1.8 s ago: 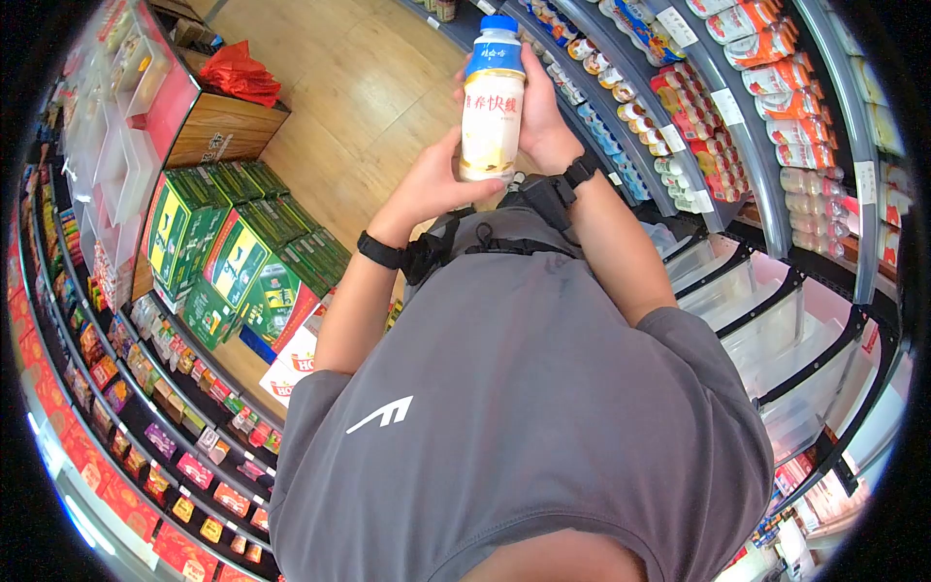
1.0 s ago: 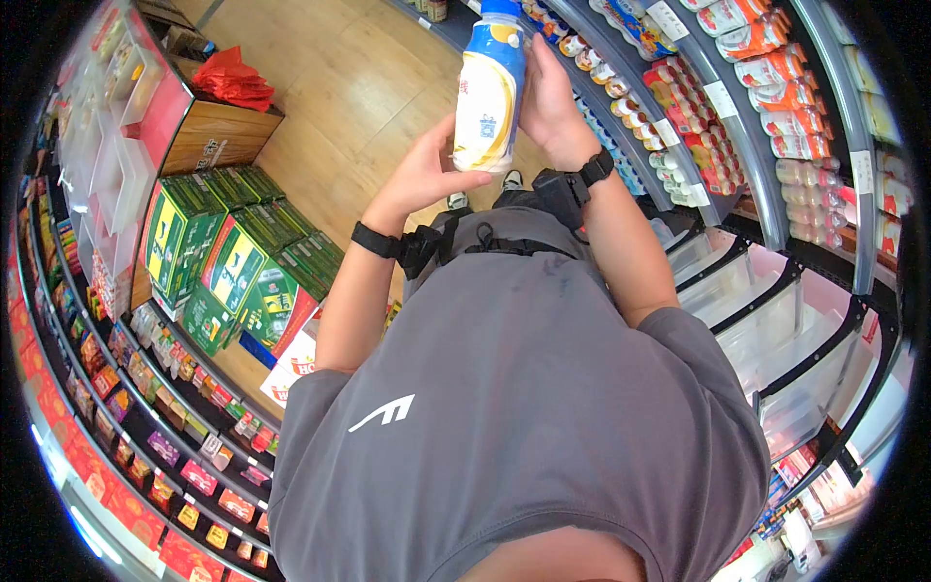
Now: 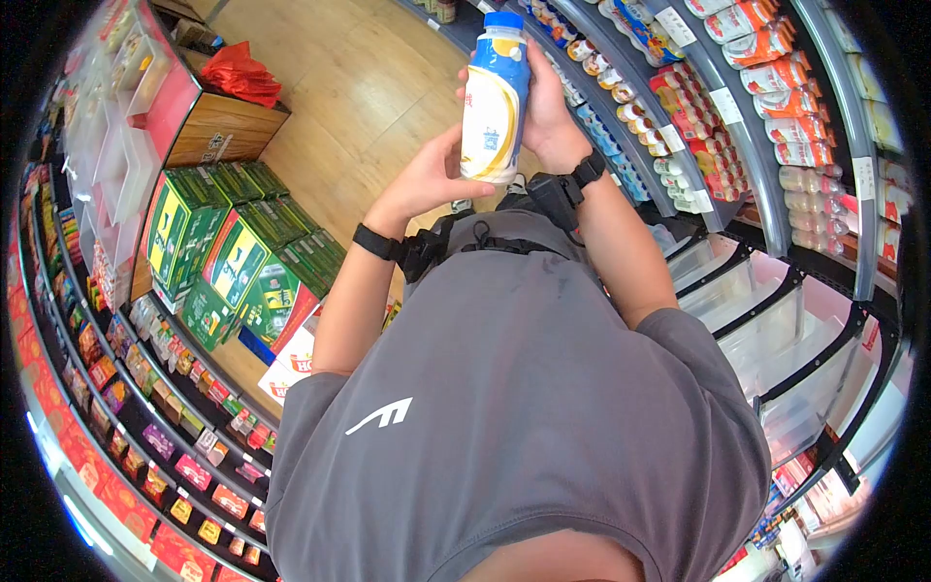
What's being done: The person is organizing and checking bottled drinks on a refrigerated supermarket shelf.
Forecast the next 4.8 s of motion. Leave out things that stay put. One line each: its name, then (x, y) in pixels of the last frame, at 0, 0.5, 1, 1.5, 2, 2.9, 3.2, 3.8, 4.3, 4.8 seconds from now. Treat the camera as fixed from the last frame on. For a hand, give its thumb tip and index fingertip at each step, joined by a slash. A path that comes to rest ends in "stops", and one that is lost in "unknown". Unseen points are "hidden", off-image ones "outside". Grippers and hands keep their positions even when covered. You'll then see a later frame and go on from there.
white drink bottle with blue cap: (495, 100) (491, 108) (490, 112) (485, 115) (488, 112) (514, 118) (532, 115) (610, 100) (650, 109) (647, 102)
left hand: (495, 191)/(496, 131) (494, 199)/(495, 139) (494, 203)/(494, 143) (492, 206)/(489, 146) (482, 199)/(472, 139) (505, 213)/(505, 148) (524, 214)/(523, 143) (604, 192)/(595, 129) (645, 192)/(634, 139) (640, 182)/(630, 131)
right hand: (530, 39)/(471, 51) (522, 44)/(467, 57) (519, 48)/(465, 63) (513, 51)/(459, 66) (516, 52)/(472, 65) (555, 52)/(487, 57) (573, 50)/(508, 53) (644, 50)/(588, 45) (682, 65)/(633, 55) (677, 61)/(630, 52)

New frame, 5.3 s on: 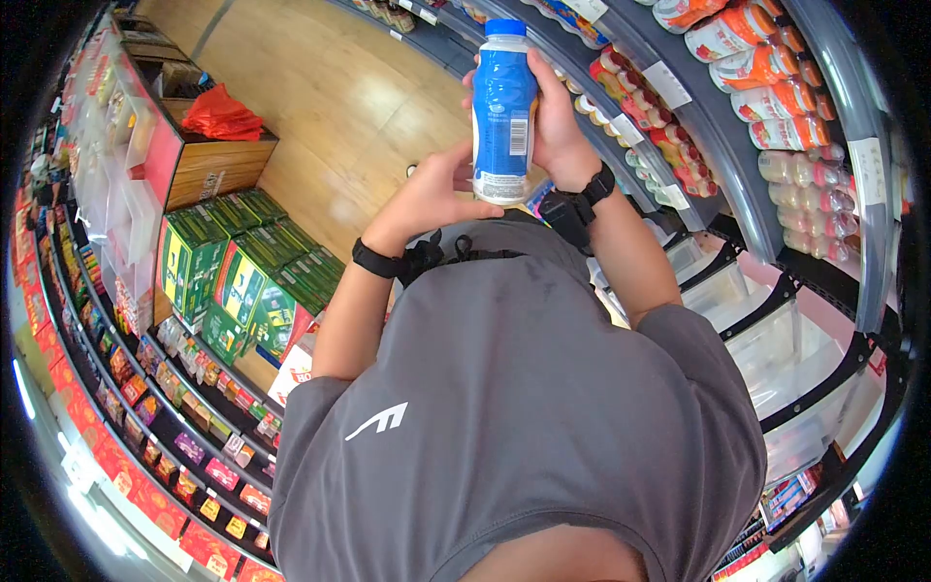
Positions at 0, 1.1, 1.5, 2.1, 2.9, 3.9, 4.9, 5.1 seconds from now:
white drink bottle with blue cap: (502, 113) (503, 118) (492, 118) (483, 115) (489, 108) (501, 122) (516, 136) (522, 138)
left hand: (502, 212)/(500, 153) (497, 214)/(496, 158) (488, 214)/(487, 157) (477, 211)/(478, 152) (489, 202)/(481, 127) (495, 213)/(495, 138) (507, 222)/(511, 150) (513, 225)/(518, 156)
right hand: (535, 48)/(476, 60) (535, 52)/(484, 64) (523, 52)/(472, 66) (507, 51)/(463, 65) (541, 45)/(490, 49) (543, 61)/(481, 69) (552, 74)/(496, 80) (559, 78)/(504, 82)

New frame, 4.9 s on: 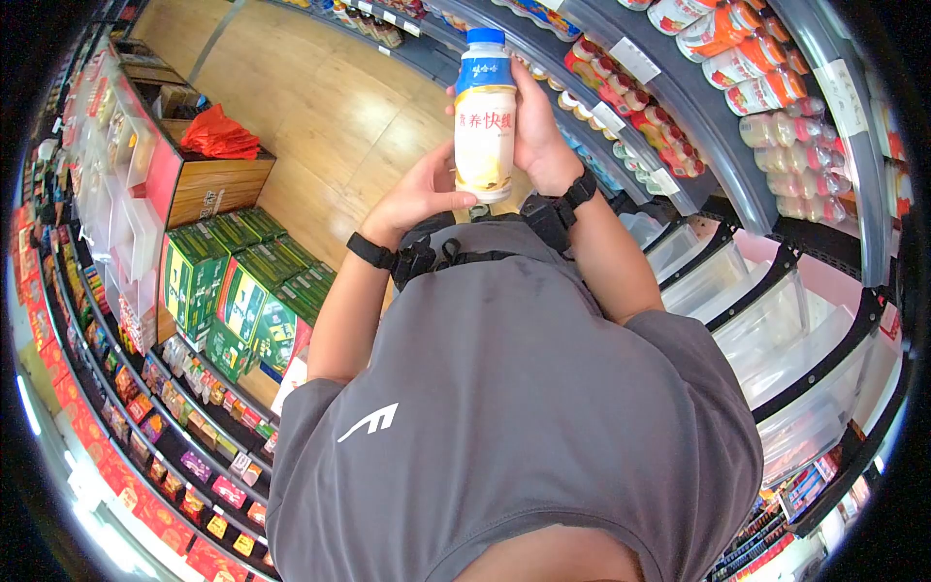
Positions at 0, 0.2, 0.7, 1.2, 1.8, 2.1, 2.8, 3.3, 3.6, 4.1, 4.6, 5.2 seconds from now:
white drink bottle with blue cap: (484, 118) (491, 120) (496, 122) (482, 118) (457, 127) (435, 130) (349, 157) (308, 196) (307, 202) (297, 207) (315, 192) (313, 220)
left hand: (481, 200)/(483, 135) (487, 204)/(490, 140) (486, 206)/(493, 140) (474, 202)/(480, 139) (453, 214)/(457, 154) (425, 217)/(419, 148) (338, 244)/(346, 168) (275, 271)/(332, 205) (283, 267)/(326, 210) (296, 240)/(252, 189) (315, 222)/(289, 172) (319, 259)/(311, 247)
right hand: (515, 57)/(462, 68) (522, 60)/(470, 70) (527, 61)/(473, 69) (514, 58)/(460, 67) (486, 65)/(433, 78) (467, 67)/(421, 80) (388, 113)/(376, 102) (333, 172)/(295, 150) (316, 182)/(288, 164) (307, 185)/(304, 150) (319, 195)/(321, 162) (314, 170)/(313, 184)

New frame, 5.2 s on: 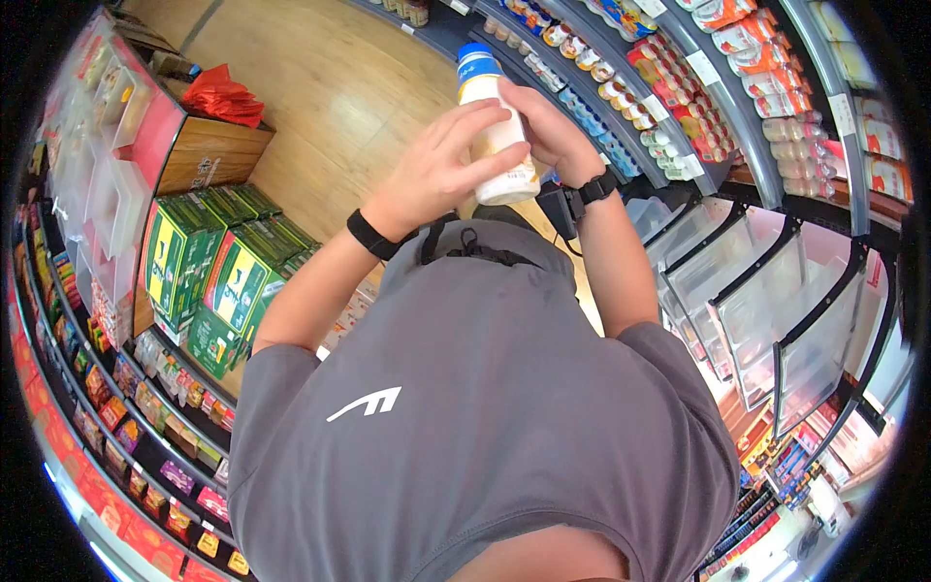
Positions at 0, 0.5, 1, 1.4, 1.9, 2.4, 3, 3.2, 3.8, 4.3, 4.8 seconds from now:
white drink bottle with blue cap: (493, 127) (477, 100) (452, 150) (475, 154) (565, 145) (720, 95) (876, 151) hidden hidden hidden hidden
left hand: (493, 170)/(520, 145) (473, 173)/(460, 122) (455, 147)/(446, 102) (478, 143)/(477, 97) (542, 174)/(555, 127) (693, 143)/(703, 117) (842, 156)/(860, 126) unknown
right hand: (502, 78)/(473, 98) (466, 111)/(474, 59) (445, 181)/(431, 119) (471, 176)/(464, 113) (558, 167)/(581, 108) (727, 112)/(757, 77) unknown

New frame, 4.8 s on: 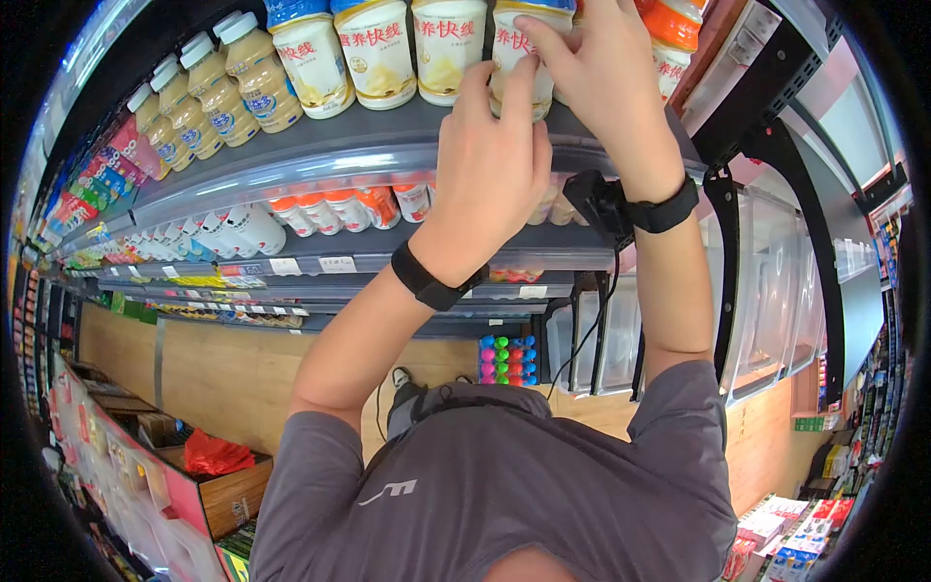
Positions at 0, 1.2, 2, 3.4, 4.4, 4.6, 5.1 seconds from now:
white drink bottle with blue cap: (527, 47) (505, 26) (508, 28) hidden hidden hidden hidden
white drink bottle with blue cap: (448, 39) (448, 39) (448, 39) (402, 46) (387, 367) (391, 386) (366, 442)
left hand: (534, 124)/(524, 65) (523, 110)/(517, 85) (523, 110)/(530, 84) (445, 115)/(407, 62) (427, 423)/(377, 370) (425, 447)/(377, 390) (404, 498)/(356, 449)
right hand: (554, 23)/outside outside outside (369, 63)/outside (367, 335)/(337, 333) (373, 347)/(344, 354) (340, 397)/(318, 419)

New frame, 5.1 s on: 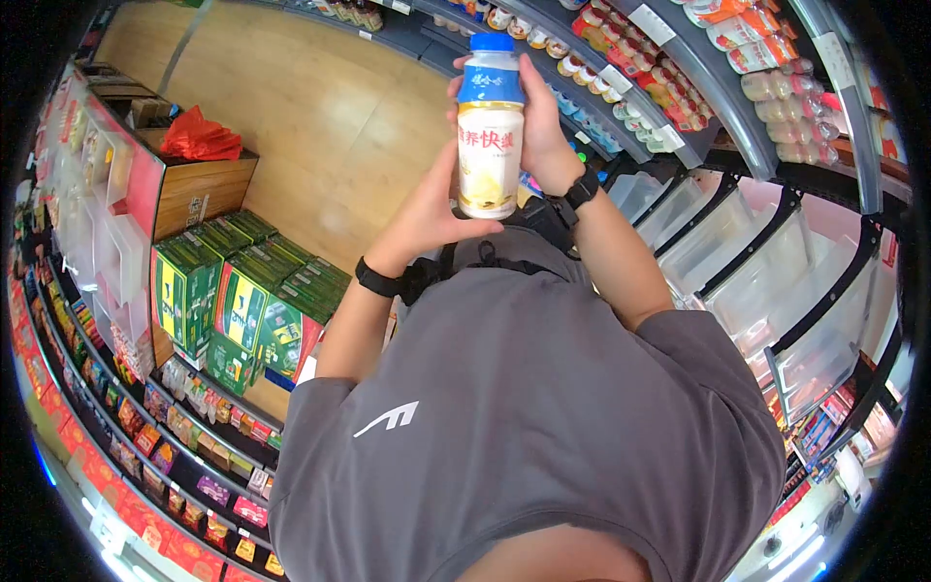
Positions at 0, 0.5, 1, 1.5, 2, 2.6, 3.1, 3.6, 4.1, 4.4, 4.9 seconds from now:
white drink bottle with blue cap: (489, 131) (437, 145) (417, 148) (427, 141) (423, 139) (417, 143) (408, 142) (421, 149) (428, 151) (435, 147) (449, 122)
left hand: (503, 229)/(478, 129) (452, 243)/(427, 157) (433, 244)/(405, 161) (442, 232)/(410, 153) (442, 229)/(401, 149) (429, 235)/(401, 157) (423, 232)/(395, 158) (425, 249)/(415, 169) (433, 251)/(425, 173) (440, 247)/(432, 169) (470, 214)/(439, 136)
right hand: (528, 51)/(458, 63) (460, 67)/(396, 88) (428, 72)/(373, 97) (440, 64)/(381, 89) (429, 64)/(374, 98) (426, 69)/(373, 99) (412, 73)/(381, 91) (432, 69)/(372, 102) (440, 74)/(380, 104) (451, 68)/(392, 100) (477, 47)/(434, 70)

